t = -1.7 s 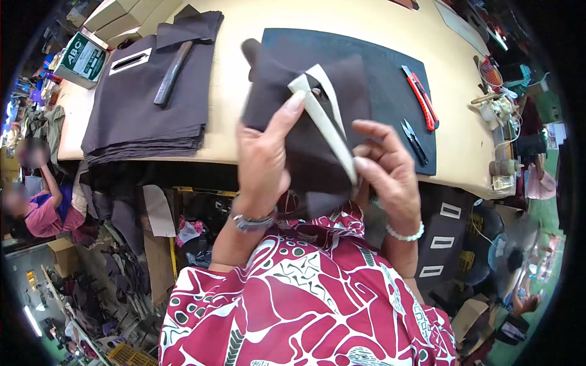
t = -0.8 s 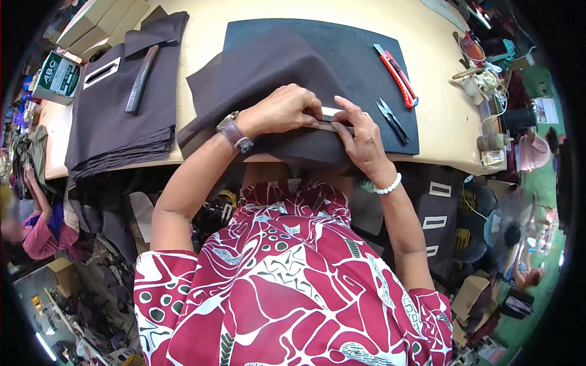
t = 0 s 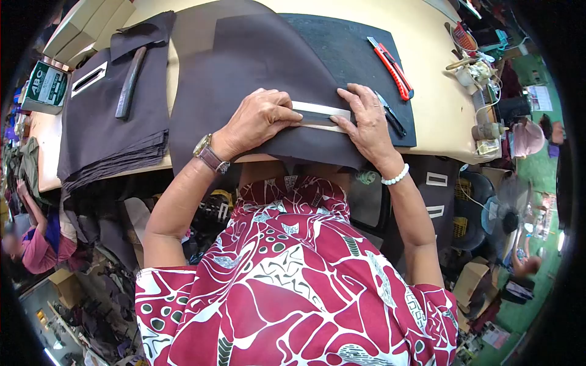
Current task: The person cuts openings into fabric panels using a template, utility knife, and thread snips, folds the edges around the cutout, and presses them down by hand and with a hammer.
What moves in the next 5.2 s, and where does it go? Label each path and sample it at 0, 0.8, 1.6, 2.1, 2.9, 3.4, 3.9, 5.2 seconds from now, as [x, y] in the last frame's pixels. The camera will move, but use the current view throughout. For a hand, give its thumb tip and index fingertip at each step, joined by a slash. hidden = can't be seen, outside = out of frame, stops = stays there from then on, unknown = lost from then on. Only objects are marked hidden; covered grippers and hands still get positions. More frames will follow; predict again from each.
dark fabric panel with white slot frame: [261, 87] [246, 90] [234, 92] [234, 96] [186, 40] [287, 51] [309, 78] [304, 83]
left hand: [294, 122]/[297, 118] [262, 123]/[257, 113] [248, 128]/[239, 118] [261, 139]/[244, 121] [286, 81]/[226, 35] [299, 90]/[314, 70] [315, 119]/[310, 104] [269, 123]/[267, 115]
right hand: [334, 118]/[342, 91] [278, 113]/[288, 73] [278, 65]/[293, 42] [197, 107]/[201, 67] unknown

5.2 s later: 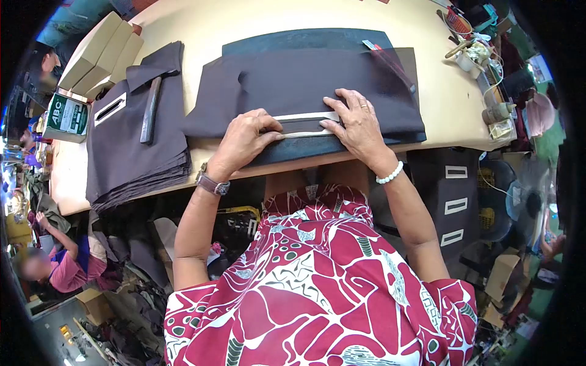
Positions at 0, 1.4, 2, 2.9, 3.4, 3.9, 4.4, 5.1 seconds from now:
dark fabric panel with white slot frame: [307, 94] [290, 95] [290, 94] [289, 93] [255, 77] [194, 70] [101, 21] [121, 124]
left hand: [280, 136]/[278, 129] [257, 138]/[249, 132] [257, 136]/[250, 119] [237, 60]/[223, 52] [188, 45]/[184, 47] [128, 40]/[127, 44] unknown
right hand: [322, 123]/[326, 101] [280, 127]/[283, 103] [295, 116]/[304, 88] [282, 66]/[285, 46] [270, 58]/[269, 50] [224, 43]/[225, 42] outside [166, 124]/[142, 120]

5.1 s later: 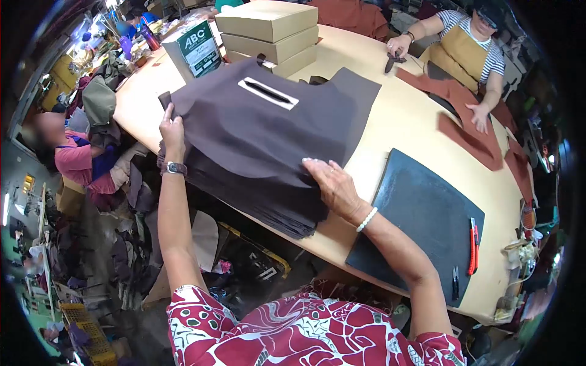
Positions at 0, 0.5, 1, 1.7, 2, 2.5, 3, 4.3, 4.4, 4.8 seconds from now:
dark fabric panel with white slot frame: [270, 133] [260, 138] [265, 146] [277, 148] [277, 147] [276, 150] [274, 150] [263, 149] stops
hammer with dark handle: hidden hidden hidden hidden hidden hidden [340, 121] [325, 118] [324, 118] [316, 149]
left hand: [179, 120]/[172, 104] [180, 139]/[167, 128] [290, 108]/[275, 88] [284, 102]/[277, 92] [284, 101]/[277, 93] [284, 101]/[277, 92] [288, 109]/[275, 96] [287, 102]/[278, 92] stops
right hand: [320, 182]/[306, 160] [312, 187]/[299, 169] [301, 196]/[298, 172] [349, 117]/[350, 116] [347, 123]/[339, 119] [336, 126]/[341, 132] [316, 126]/[330, 113] [324, 106]/[332, 94] [325, 106]/[335, 93] [311, 138]/[319, 117]

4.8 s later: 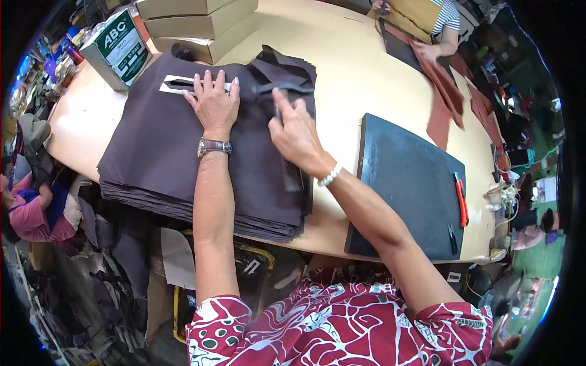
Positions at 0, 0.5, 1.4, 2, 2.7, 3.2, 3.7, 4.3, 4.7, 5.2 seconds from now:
dark fabric panel with white slot frame: hidden hidden [464, 328] [447, 326] [430, 323] [385, 359] [458, 282] [418, 273] [369, 202] [331, 178]
hammer with dark handle: [286, 133] [288, 94] [235, 102] stops
black thread snips: [452, 239] [452, 239] [452, 239] [452, 239] [452, 239] [452, 239] [452, 239] [452, 239] [452, 239] [438, 213]
left hand: [235, 82]/[220, 72] [234, 81]/[220, 71] [240, 76]/[218, 49] [379, 180]/[371, 149] [333, 145]/[328, 119] [349, 156]/[343, 127] [384, 249]/[386, 235] [297, 123]/[325, 107] [377, 144]/[375, 105] [386, 233]/[396, 199]
right hand: [276, 120]/[280, 92] [280, 77]/[291, 62] [440, 279]/[446, 274] [435, 313]/[442, 308] [409, 320]/[412, 318] [358, 354]/[359, 355] [407, 261]/[404, 250] [387, 268]/[391, 262] [402, 200]/[409, 189] [433, 214]/[440, 201]

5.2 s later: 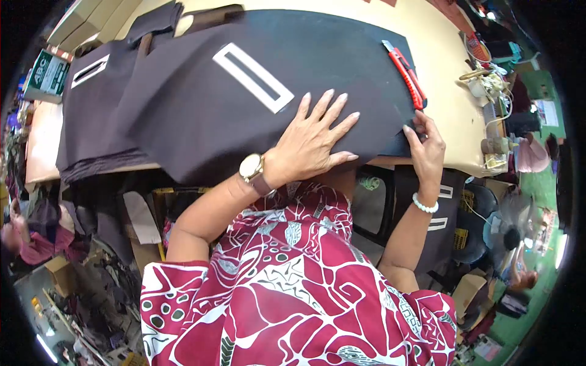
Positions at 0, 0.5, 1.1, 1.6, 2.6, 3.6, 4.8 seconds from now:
dark fabric panel with white slot frame: [252, 101] [242, 119] [270, 111] [229, 112] hidden [238, 124] [287, 101]
red utility knife: [405, 75] [405, 75] [405, 74] [391, 52] [290, 70] [286, 67] [408, 96]
black thread snips: [418, 128] [427, 130] [393, 121] stops
left hand: [352, 157]/[357, 114] [361, 162]/[365, 120] [293, 92]/[261, 47] [297, 94]/[258, 49] unknown
right hand: [411, 128]/[418, 112] [425, 149]/[440, 134] [414, 96]/[425, 88] [388, 68]/[395, 67] [304, 81]/[297, 58] [308, 67]/[298, 52] [416, 100]/[419, 103]

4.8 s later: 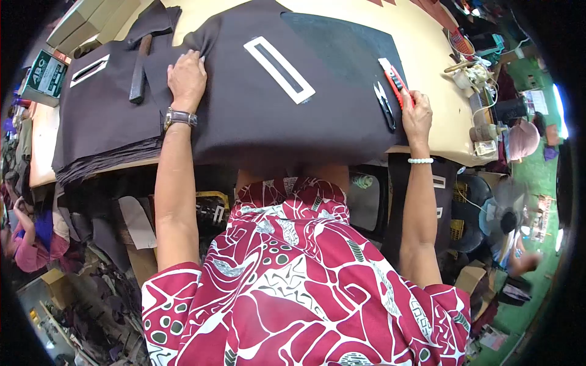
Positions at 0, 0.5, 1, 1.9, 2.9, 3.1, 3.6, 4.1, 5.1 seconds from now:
dark fabric panel with white slot frame: [284, 91] [276, 95] [257, 96] [272, 103] [279, 99] [280, 99] [287, 96] [288, 95] [269, 112]
black thread snips: [385, 106] [376, 98] [295, 82] [303, 85] [304, 112] [308, 117] [316, 112] [340, 118] [344, 128]
left hand: [203, 58]/[197, 52] [238, 52]/[227, 61] [246, 51]/[253, 59] [273, 63]/[268, 64] [281, 78]/[285, 81] [284, 86]/[288, 90] [295, 86]/[299, 90] [301, 80]/[307, 75] [260, 56]/[256, 47]
right hand: [405, 89]/[409, 93] [378, 108]/[381, 98] [293, 67]/[283, 63] [303, 70]/[304, 78] [316, 106]/[310, 115] [319, 102]/[314, 113] [322, 104]/[323, 113] [330, 114]/[334, 88] [330, 141]/[326, 132]

